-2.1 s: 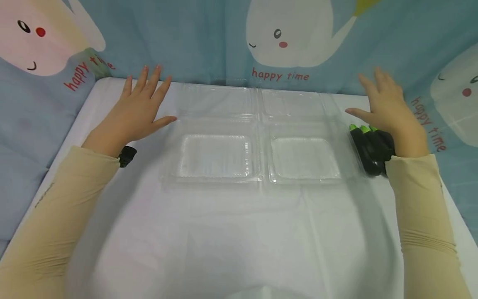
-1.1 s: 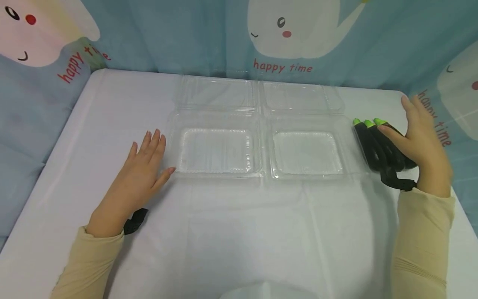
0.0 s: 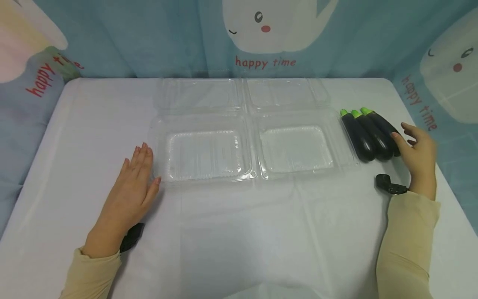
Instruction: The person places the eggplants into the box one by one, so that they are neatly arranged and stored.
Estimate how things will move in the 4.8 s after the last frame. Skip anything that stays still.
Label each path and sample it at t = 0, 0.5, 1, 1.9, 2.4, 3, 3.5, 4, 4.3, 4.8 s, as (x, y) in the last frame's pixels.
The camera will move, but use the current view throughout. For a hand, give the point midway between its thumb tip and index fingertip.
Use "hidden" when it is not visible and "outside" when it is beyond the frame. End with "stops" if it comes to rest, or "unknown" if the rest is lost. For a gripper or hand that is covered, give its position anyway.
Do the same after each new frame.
dark purple eggplant with green stem: (385, 127) (385, 127) (386, 128) (384, 125) (385, 126) (393, 124) (397, 116) (399, 109) (404, 104) (390, 98)
right hand: (400, 126) (399, 129) (397, 129) (394, 130) (396, 129) (404, 127) (412, 121) (415, 115) (420, 111) (409, 104)

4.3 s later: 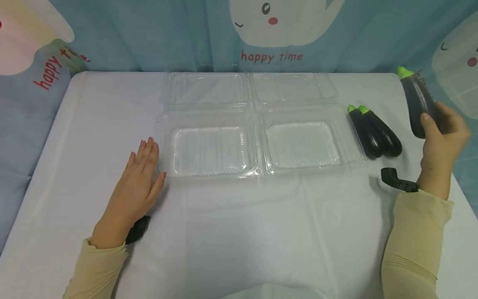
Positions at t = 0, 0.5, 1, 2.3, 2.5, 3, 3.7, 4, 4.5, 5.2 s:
dark purple eggplant with green stem: (417, 98) (407, 91) (380, 91) (326, 107) (320, 109) (298, 117) (260, 126) (243, 132) (223, 148) (207, 157)
right hand: (431, 108) (420, 99) (393, 99) (335, 111) (331, 114) (309, 121) (272, 130) (255, 137) (234, 150) (213, 157)

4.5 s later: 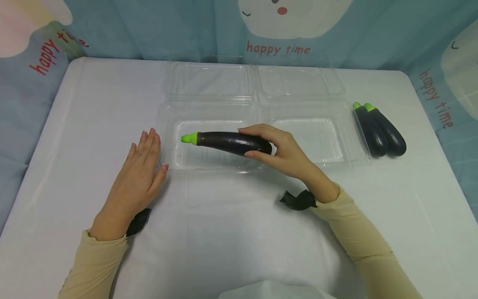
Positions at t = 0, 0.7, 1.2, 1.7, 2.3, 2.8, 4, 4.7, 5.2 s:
dark purple eggplant with green stem: (228, 142) (211, 150) (212, 156) (212, 158) stops
right hand: (239, 144) (217, 151) (217, 155) (217, 157) (222, 153) (235, 148) (287, 129) (301, 121) (316, 114)

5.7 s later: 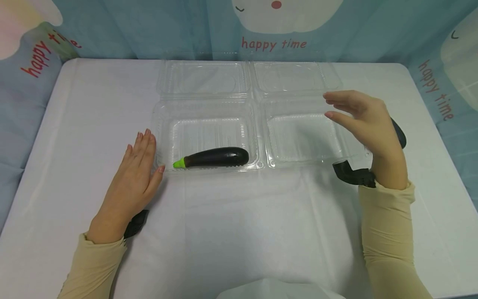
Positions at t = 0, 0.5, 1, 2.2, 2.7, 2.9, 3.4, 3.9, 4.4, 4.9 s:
right hand: (324, 104) (344, 97) (354, 95) (380, 93) (386, 93) (389, 94) (395, 98) (398, 101) (399, 106) (389, 114)

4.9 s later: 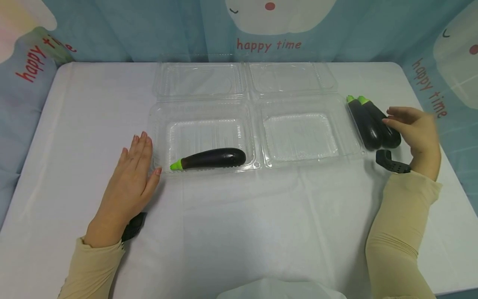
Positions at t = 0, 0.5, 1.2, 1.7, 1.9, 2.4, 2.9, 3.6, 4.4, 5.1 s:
dark purple eggplant with green stem: (380, 121) (379, 121) (379, 121) (379, 121) (381, 120) (384, 117) (387, 113) (385, 108) (379, 100) (374, 98)
right hand: (384, 112) (383, 114) (379, 116) (379, 116) (381, 115) (385, 112) (388, 108) (387, 103) (382, 97) (376, 95)

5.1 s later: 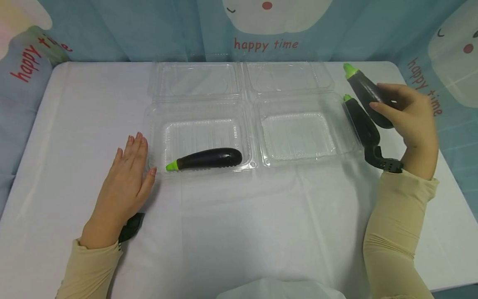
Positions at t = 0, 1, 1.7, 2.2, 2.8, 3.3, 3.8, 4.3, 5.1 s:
dark purple eggplant with green stem: (370, 96) (350, 96) (340, 99) (331, 102) (307, 112) (301, 114) (278, 111) (255, 114) (214, 133)
right hand: (373, 94) (353, 96) (343, 99) (332, 102) (306, 111) (302, 115) (281, 113) (257, 115) (216, 135)

